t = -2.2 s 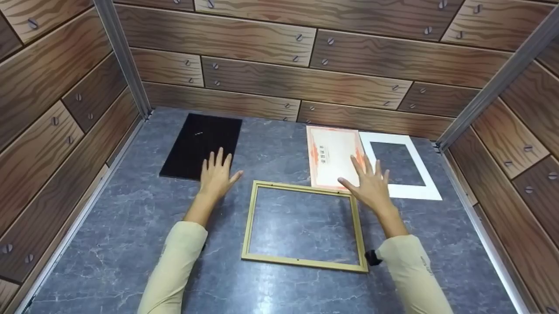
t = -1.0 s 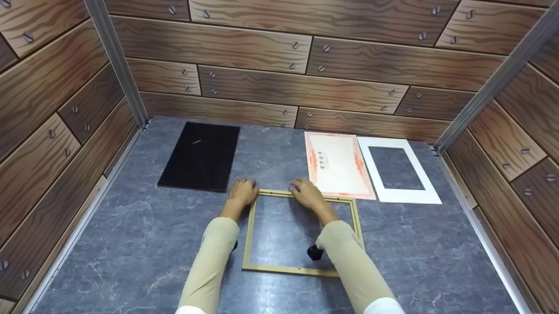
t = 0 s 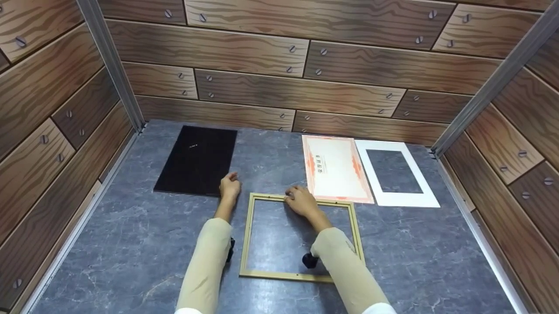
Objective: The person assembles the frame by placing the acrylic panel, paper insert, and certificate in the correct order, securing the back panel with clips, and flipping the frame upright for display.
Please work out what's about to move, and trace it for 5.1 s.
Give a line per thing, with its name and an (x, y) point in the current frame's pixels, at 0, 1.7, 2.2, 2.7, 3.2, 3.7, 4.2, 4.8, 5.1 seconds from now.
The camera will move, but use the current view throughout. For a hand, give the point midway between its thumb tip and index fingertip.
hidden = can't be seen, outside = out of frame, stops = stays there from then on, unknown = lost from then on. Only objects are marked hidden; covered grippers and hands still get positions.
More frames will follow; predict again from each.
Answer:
clear acrylic panel: hidden (274, 172) (280, 183) (284, 191) (288, 200) (300, 211) (305, 221) (307, 234) (308, 239)
left hand: (248, 182) (264, 189) (272, 197) (263, 187) (240, 185) (261, 195) (264, 208) (263, 225) (263, 232)
right hand: (294, 199) (301, 189) (307, 191) (316, 195) (345, 204) (360, 215) (368, 223) (365, 230) (367, 234)

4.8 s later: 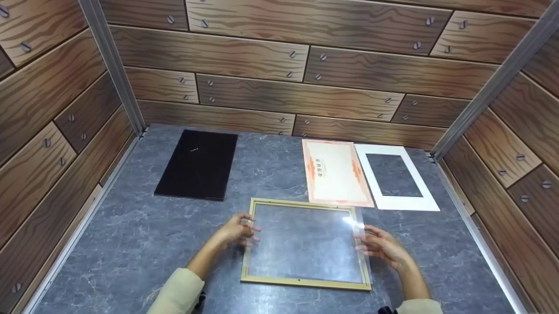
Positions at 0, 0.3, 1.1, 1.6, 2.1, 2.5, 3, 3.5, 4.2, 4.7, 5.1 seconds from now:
left hand: (263, 228) (263, 236) (261, 238) (259, 236) (260, 236) (259, 238) (267, 252) (266, 259) (261, 259) stops
right hand: (366, 234) (367, 238) (365, 238) (365, 237) (365, 238) (364, 239) (363, 240) (361, 243) (365, 234) (391, 214) (394, 210)

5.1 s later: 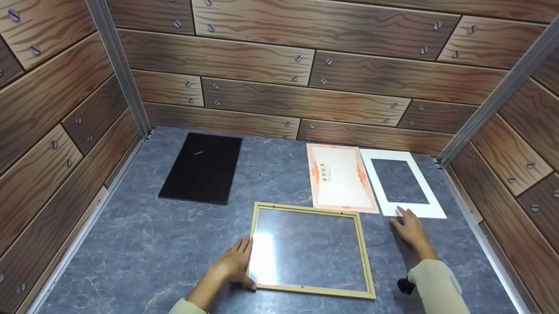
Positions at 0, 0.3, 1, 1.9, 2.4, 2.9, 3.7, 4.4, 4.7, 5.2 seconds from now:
white paper mat with window: (401, 181) (401, 184) (403, 192) (407, 201) (408, 203) (413, 201) (411, 202) (411, 198) (404, 197) (386, 204)
right hand: (400, 217) (398, 220) (424, 223) (444, 241) (448, 245) (455, 239) (452, 239) (459, 237) (454, 237) unknown

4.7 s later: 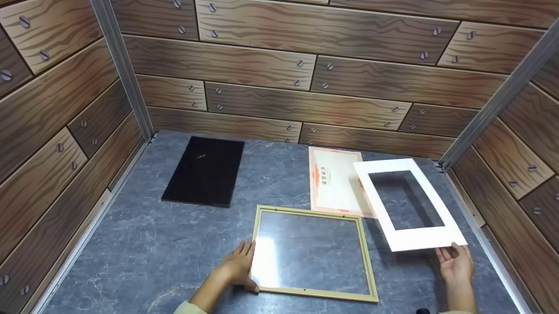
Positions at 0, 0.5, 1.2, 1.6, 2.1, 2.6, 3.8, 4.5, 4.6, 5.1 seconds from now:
white paper mat with window: (405, 201) (387, 207) (361, 217) (352, 221) (341, 232) (332, 238) (324, 251) (322, 253) (321, 253) (318, 252)

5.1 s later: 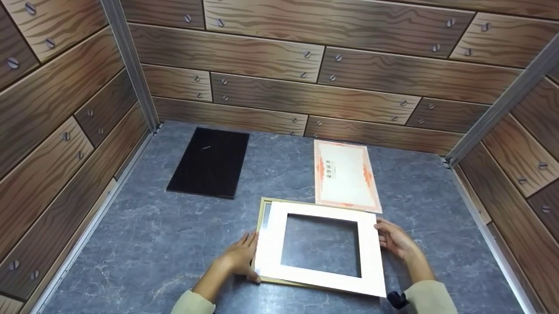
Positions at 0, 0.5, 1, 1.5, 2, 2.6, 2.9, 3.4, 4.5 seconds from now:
certificate with orange border: (346, 175) (346, 175) (346, 175) (346, 175) (346, 175) (346, 175) (345, 175) (349, 175) (394, 191)
right hand: (379, 224) (374, 222) (373, 227) (371, 232) (370, 232) (371, 228) (376, 214) (378, 215) (385, 223)

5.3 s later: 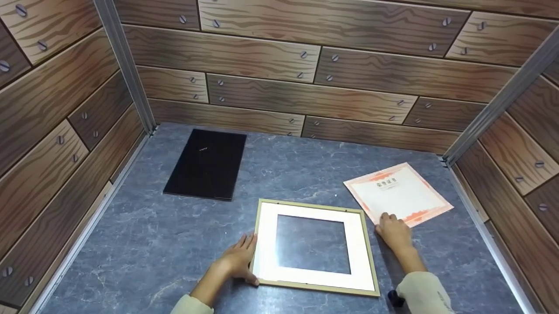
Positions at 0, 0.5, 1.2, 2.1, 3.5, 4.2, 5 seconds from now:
certificate with orange border: (398, 195) (398, 195) (396, 193) (401, 185) (369, 197) (343, 219) (324, 235)
right hand: (387, 226) (388, 222) (399, 221) (428, 218) (409, 232) (393, 248) (378, 258)

